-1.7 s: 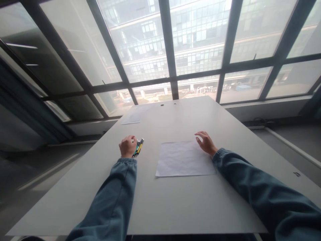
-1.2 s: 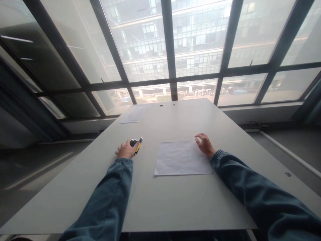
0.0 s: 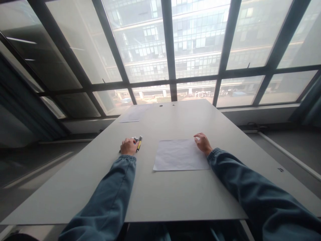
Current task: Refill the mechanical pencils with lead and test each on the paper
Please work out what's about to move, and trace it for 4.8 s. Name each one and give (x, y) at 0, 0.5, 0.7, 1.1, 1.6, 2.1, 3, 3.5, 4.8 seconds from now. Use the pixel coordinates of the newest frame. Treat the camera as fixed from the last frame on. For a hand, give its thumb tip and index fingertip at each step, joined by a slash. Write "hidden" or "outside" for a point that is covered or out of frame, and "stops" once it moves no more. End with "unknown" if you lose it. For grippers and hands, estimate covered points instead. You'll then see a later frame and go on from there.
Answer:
yellow and black mechanical pencil: (139, 145) (140, 144) (140, 144) (140, 143) (143, 143) (172, 142) (180, 144) stops
left hand: (139, 142)/(135, 143) (140, 143)/(138, 144) (139, 143)/(139, 143) (142, 143)/(140, 145) (144, 143)/(143, 145) (174, 144)/(173, 145) (172, 146)/(171, 141) (171, 145)/(170, 143) (169, 143)/(170, 142)
right hand: (196, 138)/(193, 137) (196, 138)/(193, 137) (196, 138)/(193, 137) (196, 138)/(193, 137) (196, 138)/(193, 137) (183, 140)/(180, 143) (188, 142)/(185, 144) (190, 142)/(189, 141) (190, 142)/(190, 142)

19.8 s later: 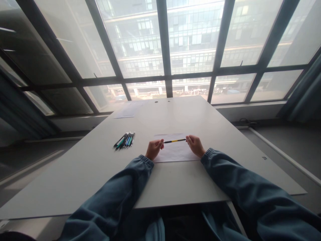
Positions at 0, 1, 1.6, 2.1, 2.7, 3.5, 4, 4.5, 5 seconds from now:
left hand: (164, 140)/(163, 148) (167, 142)/(166, 140) (166, 142)/(167, 142) (165, 143)/(165, 145) (164, 142)/(162, 148) (168, 143)/(166, 138) (166, 142)/(166, 142) (166, 142)/(165, 145) (165, 141)/(164, 148)

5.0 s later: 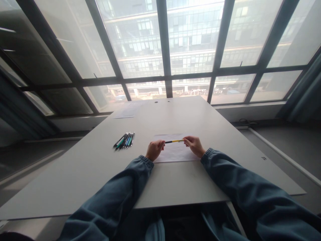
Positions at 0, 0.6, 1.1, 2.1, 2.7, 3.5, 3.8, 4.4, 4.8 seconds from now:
left hand: (164, 141)/(164, 148) (167, 143)/(166, 139) (166, 142)/(166, 139) (166, 142)/(168, 142) (168, 144)/(166, 143) (166, 142)/(166, 142) (166, 142)/(165, 143) (168, 143)/(166, 141) (167, 142)/(168, 141)

